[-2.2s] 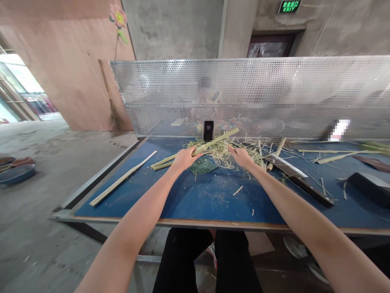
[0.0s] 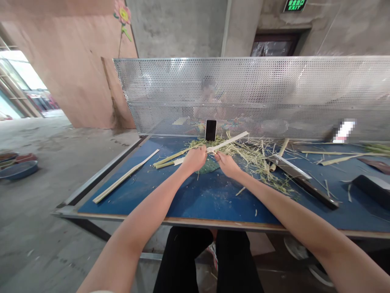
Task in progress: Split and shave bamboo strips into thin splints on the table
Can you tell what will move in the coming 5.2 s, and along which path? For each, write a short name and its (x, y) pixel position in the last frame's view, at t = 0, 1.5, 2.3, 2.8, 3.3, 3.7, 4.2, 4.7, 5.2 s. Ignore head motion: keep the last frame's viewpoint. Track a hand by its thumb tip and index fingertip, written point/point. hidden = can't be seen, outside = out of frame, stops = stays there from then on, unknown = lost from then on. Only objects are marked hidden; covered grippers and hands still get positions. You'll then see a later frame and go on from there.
flat bamboo strip: (212, 149) (207, 153) (206, 154) stops
left hand: (206, 154)/(204, 152) (205, 158)/(203, 161) (202, 160)/(200, 163) (203, 159)/(200, 160) (202, 161)/(199, 167) stops
right hand: (215, 155)/(215, 160) (214, 157)/(215, 160) (210, 157)/(211, 164) (211, 158)/(214, 163) (216, 156)/(219, 158) (215, 154)/(216, 161) (212, 160)/(214, 164) (222, 151)/(225, 156) (213, 158)/(216, 164)

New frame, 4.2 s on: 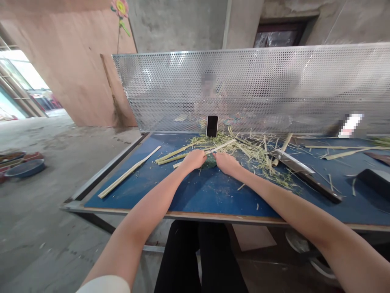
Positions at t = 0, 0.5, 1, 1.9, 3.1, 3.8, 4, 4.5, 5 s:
flat bamboo strip: (206, 153) (206, 153) (207, 152) (201, 147) (205, 149) (207, 148) (207, 148) (199, 149) (202, 151)
small carving knife: (214, 154) (221, 147) (213, 153) (256, 133) (221, 147) (227, 143) (227, 142) (261, 131) (231, 145)
left hand: (205, 157)/(203, 161) (205, 158)/(201, 164) (206, 157)/(202, 163) (204, 150)/(196, 157) (208, 152)/(198, 156) (211, 148)/(199, 155) (212, 147)/(201, 155) (204, 149)/(194, 157) (206, 153)/(196, 159)
right hand: (213, 156)/(215, 160) (223, 147)/(227, 151) (214, 154)/(217, 160) (257, 137)/(257, 142) (220, 148)/(222, 153) (226, 142)/(227, 148) (226, 143)/(227, 148) (261, 130)/(257, 140) (228, 144)/(229, 152)

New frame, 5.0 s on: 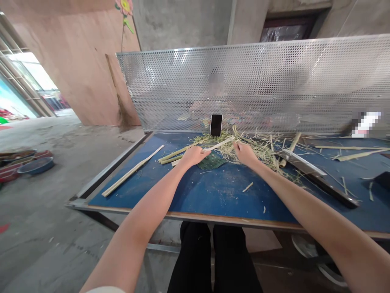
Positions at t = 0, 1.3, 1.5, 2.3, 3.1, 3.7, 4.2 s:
small carving knife: (236, 144) (230, 145) (222, 148) hidden (220, 147) (221, 147) (262, 131)
right hand: (233, 143)/(234, 152) (229, 144)/(230, 152) (223, 149)/(224, 155) unknown

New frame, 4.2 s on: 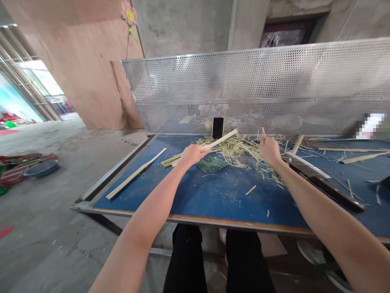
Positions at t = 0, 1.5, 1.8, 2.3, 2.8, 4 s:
small carving knife: (264, 133) (234, 143) (264, 141) (240, 140) (221, 152) (253, 139)
right hand: (261, 135)/(260, 144) (236, 148)/(236, 150) (264, 141)/(263, 148) (239, 143)/(239, 148) (222, 155)/(224, 159) (254, 139)/(253, 147)

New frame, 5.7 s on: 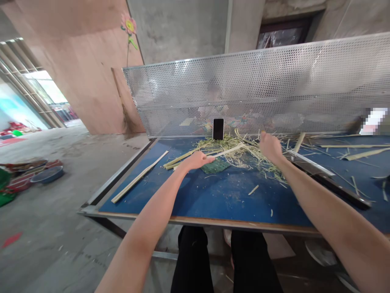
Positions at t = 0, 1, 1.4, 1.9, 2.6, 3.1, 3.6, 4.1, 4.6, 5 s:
flat bamboo strip: (211, 157) (212, 151) (212, 150) (222, 150) (226, 153) (227, 154) (227, 153) (226, 154) (225, 153) (222, 153)
small carving knife: (261, 133) (239, 145) (239, 145) (230, 155) (228, 158) (227, 160) (226, 160) (226, 159) (224, 159) (223, 157)
left hand: (217, 157)/(202, 160) (215, 154)/(206, 159) (215, 154)/(206, 158) (222, 156)/(212, 158) (221, 159)/(215, 160) stops
right hand: (259, 136)/(258, 143) (240, 147)/(240, 151) (238, 148)/(239, 152) (230, 157)/(233, 162) (227, 160)/(231, 165) (226, 162)/(233, 168) (226, 161)/(231, 168) (226, 162)/(230, 167) (224, 161)/(227, 166) (224, 159)/(226, 164)

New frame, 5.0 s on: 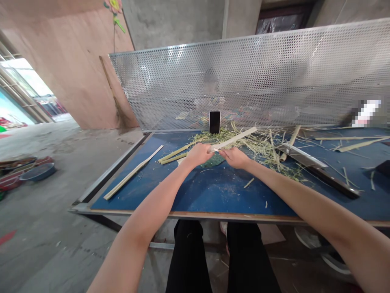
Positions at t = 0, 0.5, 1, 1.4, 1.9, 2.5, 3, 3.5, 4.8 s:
right hand: (219, 152)/(221, 157) (220, 150)/(223, 153) (218, 148)/(223, 157) (216, 149)/(224, 158) (221, 144)/(225, 148) (215, 148)/(224, 157) (217, 148)/(226, 156) (216, 148)/(223, 159) (215, 149)/(219, 159)

